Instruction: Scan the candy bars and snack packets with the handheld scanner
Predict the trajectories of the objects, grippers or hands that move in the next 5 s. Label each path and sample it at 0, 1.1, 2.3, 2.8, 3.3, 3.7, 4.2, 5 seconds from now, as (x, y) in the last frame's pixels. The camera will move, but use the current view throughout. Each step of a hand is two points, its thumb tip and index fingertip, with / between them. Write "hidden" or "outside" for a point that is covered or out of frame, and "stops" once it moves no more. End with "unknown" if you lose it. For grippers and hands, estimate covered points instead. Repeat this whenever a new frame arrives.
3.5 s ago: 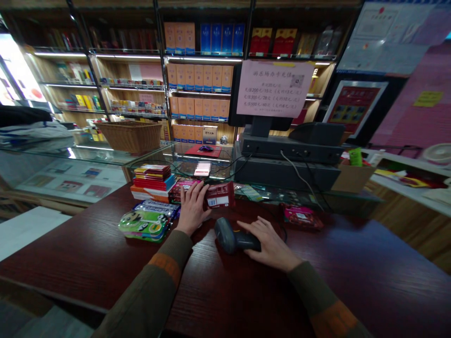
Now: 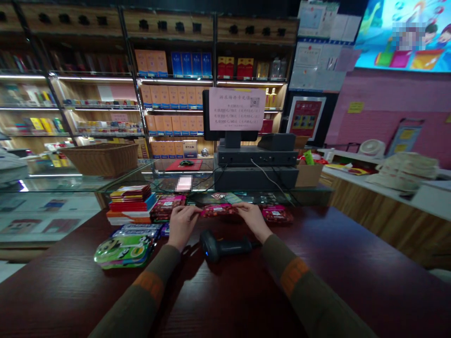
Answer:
pink and maroon chocolate packet: (218, 209) (263, 207) (279, 207) (275, 210) stops
left hand: (198, 212)/(201, 212) (247, 207)/(245, 209) (266, 204)/(265, 207) (264, 205)/(264, 208) (262, 206)/(262, 209) (255, 206)/(256, 207) (230, 207)/(233, 204) (193, 210)/(194, 207)

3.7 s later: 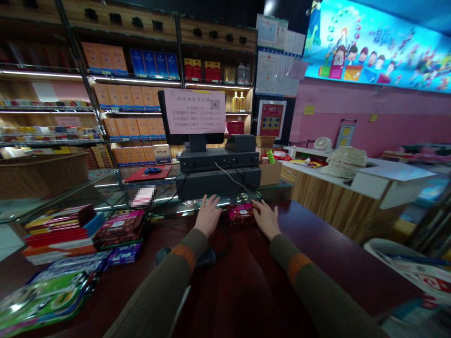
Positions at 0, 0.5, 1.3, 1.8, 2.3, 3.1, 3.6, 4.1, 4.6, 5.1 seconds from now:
pink and maroon chocolate packet: (121, 224) (121, 224) (121, 224) (121, 224) (121, 224) (120, 227) (127, 227) (146, 223) (172, 223) (180, 223)
left hand: (221, 212)/(222, 213) (193, 217)/(197, 213) (148, 228)/(150, 224) (120, 232)/(123, 226) (108, 236)/(100, 227) (106, 239)/(101, 231) (101, 243)/(108, 234) (120, 234)/(127, 228) (151, 227)/(155, 225) (162, 224)/(163, 216)
right hand: (255, 209)/(250, 202) (237, 213)/(232, 205) (190, 220)/(185, 213) (164, 225)/(158, 218) (148, 224)/(142, 219) (142, 226)/(134, 222) (150, 229)/(143, 223) (165, 220)/(163, 221) (189, 217)/(190, 219) (197, 214)/(197, 215)

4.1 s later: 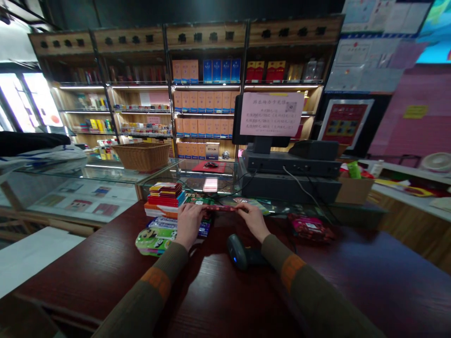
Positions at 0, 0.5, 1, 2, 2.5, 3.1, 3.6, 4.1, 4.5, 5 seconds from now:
pink and maroon chocolate packet: (221, 207) (244, 214) (250, 215) (245, 213) (242, 211) (237, 210) stops
left hand: (204, 210)/(208, 208) (226, 212)/(227, 212) (232, 212)/(233, 206) (233, 226)/(232, 201) (232, 226)/(232, 203) (227, 224)/(225, 202) (227, 225)/(225, 203) unknown
right hand: (237, 209)/(234, 210) (260, 213)/(259, 215) (266, 212)/(264, 214) (256, 207)/(255, 209) (258, 210)/(255, 204) (262, 246)/(257, 233) (259, 272)/(249, 241) (264, 259)/(253, 240) stops

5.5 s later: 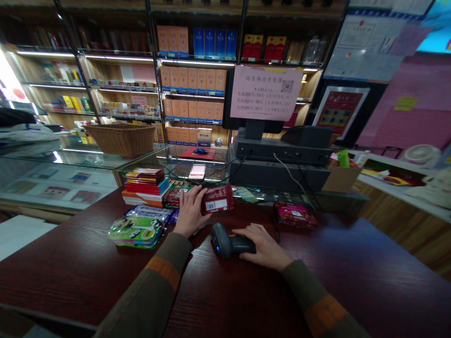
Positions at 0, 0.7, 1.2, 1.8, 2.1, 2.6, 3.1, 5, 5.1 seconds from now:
pink and maroon chocolate packet: (218, 199) (223, 201) (224, 202) (225, 200) (226, 200) (230, 197) (238, 202) (300, 208) (301, 208)
left hand: (210, 211)/(207, 190) (213, 213)/(212, 191) (214, 215)/(214, 192) (216, 214)/(210, 189) (209, 205)/(207, 188) (212, 202)/(213, 202) (214, 203)/(220, 203) (285, 206)/(284, 208) (285, 206)/(285, 208)
right hand: (240, 258)/(232, 233) (244, 205)/(242, 202) (238, 202)/(238, 203) (239, 198)/(239, 202) (241, 198)/(241, 201) (248, 198)/(247, 200) (257, 200)/(252, 199) (317, 207)/(311, 205) (317, 209)/(312, 203)

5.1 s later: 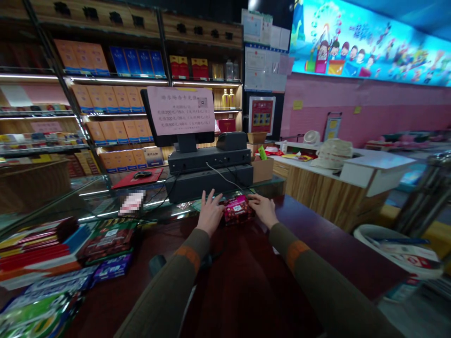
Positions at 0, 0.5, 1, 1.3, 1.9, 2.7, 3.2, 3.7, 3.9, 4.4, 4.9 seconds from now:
left hand: (224, 210)/(225, 212) (224, 210)/(226, 211) (223, 211)/(226, 212) (222, 212)/(226, 212) (209, 213)/(213, 214) (172, 226)/(180, 224) (140, 237)/(149, 233) (107, 246)/(110, 233) (102, 248)/(98, 236) (97, 251)/(89, 241) (97, 253)/(91, 243)
right hand: (250, 202)/(247, 198) (251, 203)/(248, 196) (250, 204)/(248, 198) (252, 204)/(249, 200) (249, 202)/(246, 199) (220, 209)/(216, 206) (191, 216)/(187, 214) (160, 227)/(157, 226) (153, 231)/(150, 228) (137, 236)/(133, 233) (123, 244)/(117, 246)

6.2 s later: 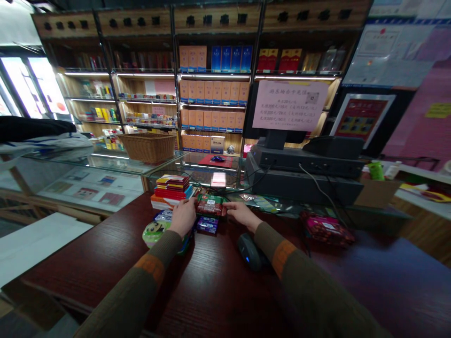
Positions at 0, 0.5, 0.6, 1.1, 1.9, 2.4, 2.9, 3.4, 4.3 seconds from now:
green and maroon chocolate packet: (211, 205) (213, 206) (213, 206) (219, 206) (267, 211) (276, 215) (269, 212) (268, 212) (260, 213)
left hand: (193, 206)/(196, 200) (195, 206)/(200, 203) (195, 207)/(200, 203) (197, 208)/(206, 203) (239, 213)/(246, 209) (248, 215)/(252, 215) (244, 211)/(244, 210) (248, 220)/(246, 195) (244, 226)/(243, 198)
right hand: (227, 213)/(220, 205) (228, 216)/(220, 210) (229, 216)/(221, 209) (237, 216)/(228, 205) (279, 220)/(273, 212) (288, 218)/(283, 215) (281, 214)/(279, 217) (277, 211)/(275, 214) (270, 212)/(268, 213)

